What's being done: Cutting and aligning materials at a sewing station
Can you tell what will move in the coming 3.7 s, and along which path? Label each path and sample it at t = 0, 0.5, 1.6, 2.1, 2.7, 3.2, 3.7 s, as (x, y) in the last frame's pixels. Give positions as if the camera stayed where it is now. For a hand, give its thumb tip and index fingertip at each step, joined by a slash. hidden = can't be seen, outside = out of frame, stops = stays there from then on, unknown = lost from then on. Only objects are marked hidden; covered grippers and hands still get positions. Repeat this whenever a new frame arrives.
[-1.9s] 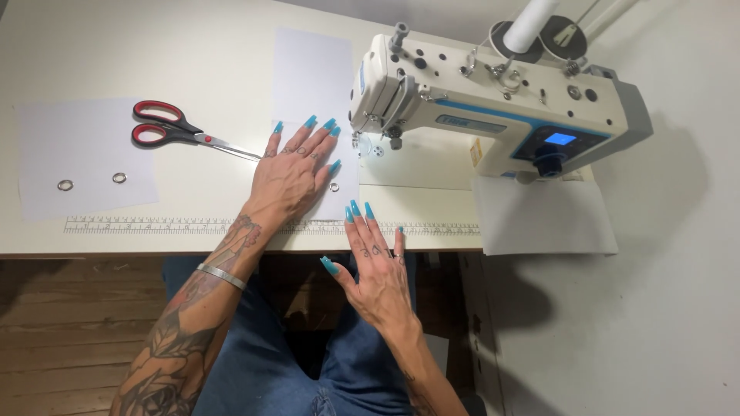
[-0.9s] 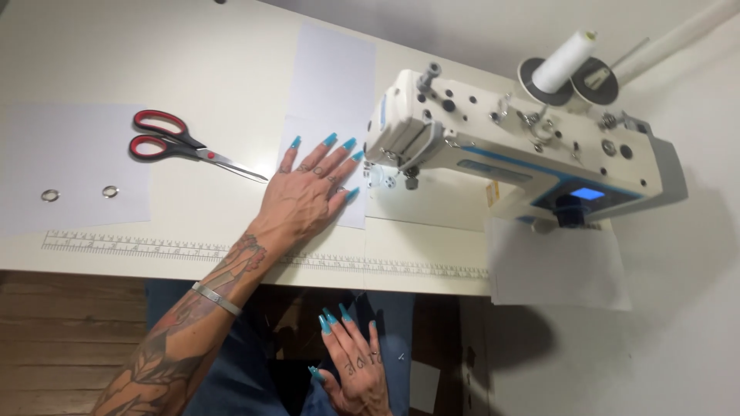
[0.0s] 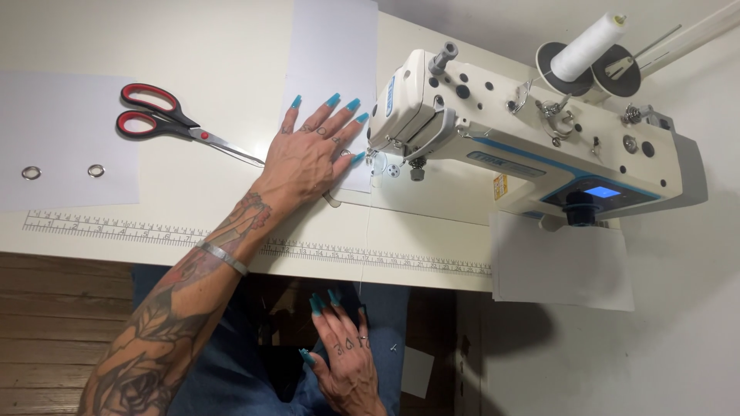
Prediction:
long white fabric strip with eyelets: (332, 81) (332, 68) (331, 58) (334, 59) (284, 71) (269, 74) (252, 143)
left hand: (358, 157)/(364, 117) (357, 143)/(362, 107) (358, 114)/(354, 73) (355, 121)/(362, 87) (323, 156)/(337, 126) (330, 175)/(339, 145) (369, 196)/(372, 177)
right hand: (309, 353)/(315, 313) (308, 354)/(316, 314) (323, 362)/(322, 320) (345, 364)/(340, 330) (427, 324)/(413, 286) (477, 351)/(450, 311) (443, 383)/(420, 340)

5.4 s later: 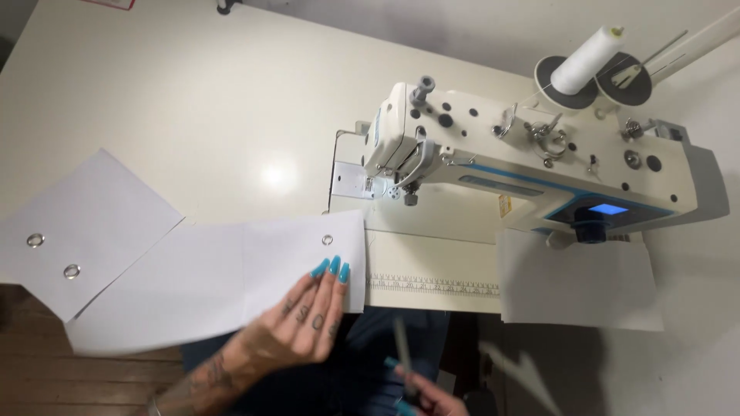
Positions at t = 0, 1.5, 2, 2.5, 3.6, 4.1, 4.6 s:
red and black scissors: (408, 379) hidden hidden (401, 386) hidden (479, 371) (433, 312)
long white fabric strip with eyelets: (220, 284) (208, 201) (221, 199) (201, 261) (222, 296) (255, 352) (253, 366)
white fabric square with eyelets: (79, 233) (24, 207) (199, 65) stops
left hand: (337, 301)/(345, 280) (17, 134)/outside (301, 267)/(314, 196) (331, 301)/(349, 262) (345, 304)/(357, 279) (350, 364)/(353, 340) (341, 376)/(339, 362)

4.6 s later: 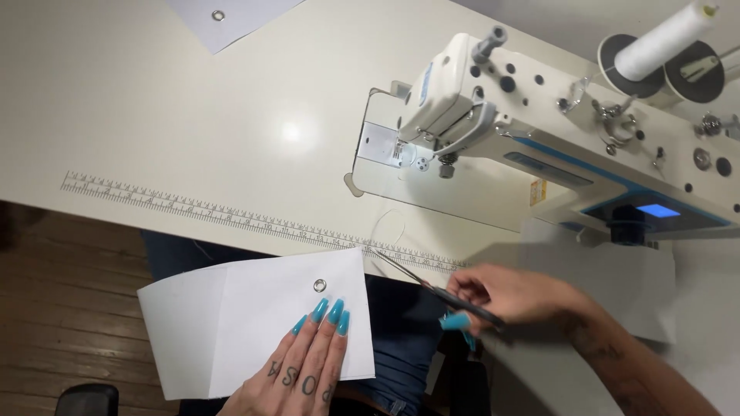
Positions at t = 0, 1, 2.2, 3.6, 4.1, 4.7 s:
red and black scissors: (442, 295) (390, 256) (284, 218) hidden hidden (265, 270)
long white fabric strip with eyelets: (254, 324) (255, 324) outside outside hidden hidden
white fabric square with eyelets: (229, 16) (229, 16) (229, 16) hidden hidden outside
left hand: (345, 346)/(345, 332) (344, 349)/(340, 331) (22, 135)/outside unknown
right hand: (445, 324)/(461, 313) (411, 285)/(425, 274) (326, 234)/(340, 223) unknown

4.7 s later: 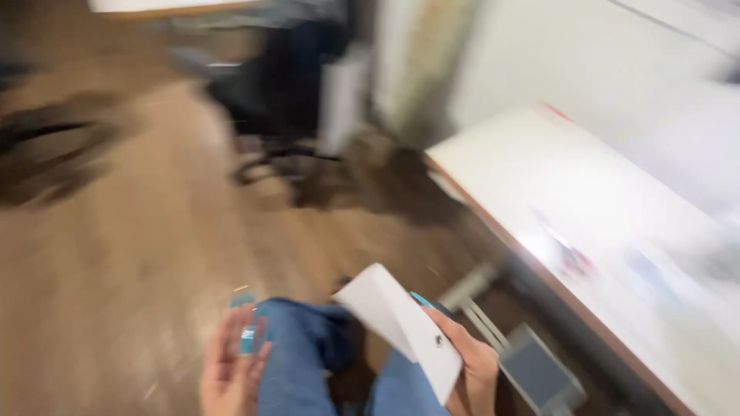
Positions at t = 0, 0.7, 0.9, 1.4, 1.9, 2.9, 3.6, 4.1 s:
red and black scissors: (567, 252) (567, 252) (567, 252) (567, 252) (549, 192) (503, 197) stops
white fabric square with eyelets: (407, 328) outside outside outside outside outside outside hidden
plain white fabric sheet: outside outside outside outside outside outside outside (542, 256)
left hand: (251, 353)/(231, 314) (528, 247)/(545, 235) (519, 211)/(518, 206) (578, 272)/(603, 261) (607, 229)/(612, 217) outside (706, 348)/outside (565, 217)/(559, 171)
right hand: (423, 346)/(424, 314) outside outside outside outside outside outside (601, 397)/(570, 369)

